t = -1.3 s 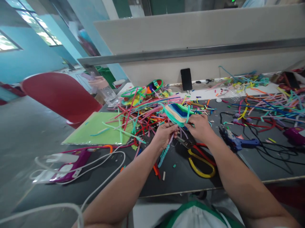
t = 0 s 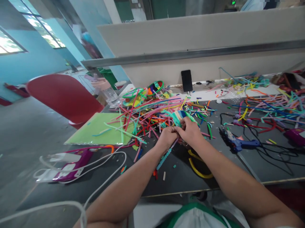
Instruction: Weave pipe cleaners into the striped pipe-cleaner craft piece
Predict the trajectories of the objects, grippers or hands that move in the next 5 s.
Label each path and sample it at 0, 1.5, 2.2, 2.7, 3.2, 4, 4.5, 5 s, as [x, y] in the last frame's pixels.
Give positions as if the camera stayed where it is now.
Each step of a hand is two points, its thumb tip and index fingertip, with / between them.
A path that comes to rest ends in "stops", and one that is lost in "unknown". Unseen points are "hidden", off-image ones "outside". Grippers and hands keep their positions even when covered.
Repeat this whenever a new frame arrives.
left hand: [181, 135]/[183, 135] [182, 132]/[182, 130] [171, 122]/[170, 120] [188, 118]/[186, 120] [184, 121]/[183, 122] [175, 123]/[174, 124] [173, 123]/[172, 125] unknown
right hand: [177, 127]/[180, 124] [184, 124]/[184, 125] [186, 123]/[186, 125] [187, 123]/[186, 124] [186, 123]/[185, 124] [188, 123]/[187, 123] [189, 126]/[188, 125] [190, 125]/[188, 124]

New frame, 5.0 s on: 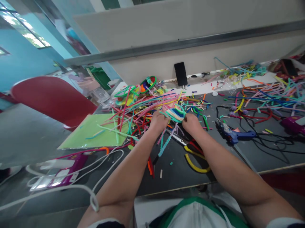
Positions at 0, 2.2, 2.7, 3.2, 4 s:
striped pipe-cleaner craft piece: [176, 114] [187, 97] [180, 102] stops
right hand: [185, 120]/[184, 120] [201, 101]/[202, 103] [193, 105]/[193, 105] [193, 105]/[193, 105] [183, 116]/[183, 109]

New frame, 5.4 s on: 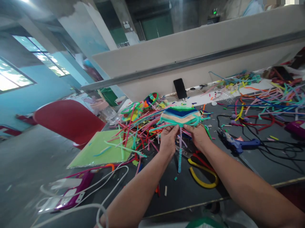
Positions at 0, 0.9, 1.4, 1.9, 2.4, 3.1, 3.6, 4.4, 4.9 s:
left hand: [180, 126]/[176, 129] [183, 127]/[182, 126] [182, 126]/[181, 129] [182, 126]/[180, 126] [181, 125]/[180, 128] stops
right hand: [185, 125]/[186, 121] [185, 125]/[187, 118] [185, 126]/[185, 120] [185, 125]/[185, 119] [189, 122]/[189, 123] [197, 116]/[196, 121] [195, 116]/[195, 121] [188, 121]/[190, 123] [189, 120]/[191, 122]

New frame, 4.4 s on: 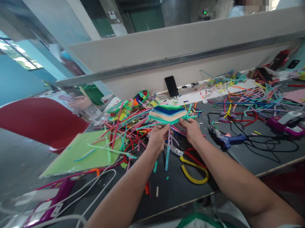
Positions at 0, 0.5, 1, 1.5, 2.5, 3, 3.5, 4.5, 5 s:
striped pipe-cleaner craft piece: [167, 115] [168, 116] [168, 115] [168, 115] [179, 108] [178, 110] [181, 111] [156, 152] [156, 153]
left hand: [171, 124]/[170, 127] [172, 124]/[170, 127] [172, 125]/[172, 127] [171, 124]/[170, 126] [177, 129]/[179, 127] [171, 115]/[170, 111] [184, 116]/[184, 105] [174, 135]/[169, 136] [171, 133]/[166, 135]
right hand: [179, 119]/[181, 121] [180, 118]/[182, 120] [178, 121]/[180, 121] [179, 119]/[181, 121] [187, 114]/[188, 117] [186, 114]/[186, 116] [186, 115]/[183, 118] [172, 127]/[173, 126] [174, 126]/[176, 127]

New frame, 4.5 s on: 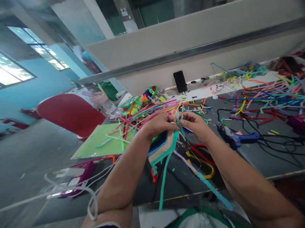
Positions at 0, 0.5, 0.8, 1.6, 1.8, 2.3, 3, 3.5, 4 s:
left hand: [180, 129]/[176, 130] [178, 128]/[173, 129] [177, 128]/[172, 130] [176, 129]/[172, 129] [175, 130]/[173, 130] [172, 129]/[166, 130] [173, 128]/[169, 128] [172, 128]/[169, 129] [174, 128]/[172, 128]
right hand: [179, 121]/[180, 121] [181, 120]/[183, 122] [180, 121]/[183, 125] [177, 130]/[177, 129] [179, 129]/[178, 130] [173, 132]/[175, 133] [177, 128]/[177, 131] [175, 127]/[179, 128] [175, 128]/[178, 127]

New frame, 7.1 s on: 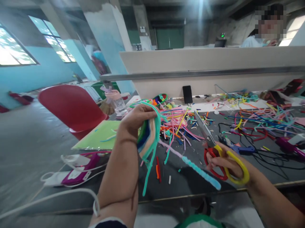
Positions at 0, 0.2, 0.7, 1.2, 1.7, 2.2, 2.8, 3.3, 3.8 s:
striped pipe-cleaner craft piece: [149, 136] [158, 142] [165, 145] [168, 144] [173, 144] [174, 145] [172, 145] [170, 149] [174, 154]
red and yellow handled scissors: [217, 152] [217, 158] [222, 169] [222, 177] [218, 181] [218, 179] [220, 174] [226, 165] [223, 162]
left hand: [159, 116]/[158, 116] [171, 122]/[170, 122] [180, 127]/[179, 128] [180, 132]/[181, 131] [181, 133]/[180, 132] [182, 133]/[181, 132] [183, 130]/[183, 129] [186, 130]/[183, 131] [189, 137]/[187, 136]
right hand: [215, 160]/[205, 147] [221, 169]/[204, 156] [217, 175]/[210, 168] [217, 190]/[209, 181] [217, 193]/[205, 185] [216, 191]/[205, 183] [213, 182]/[207, 177] [226, 171]/[220, 156] [225, 167]/[218, 152]

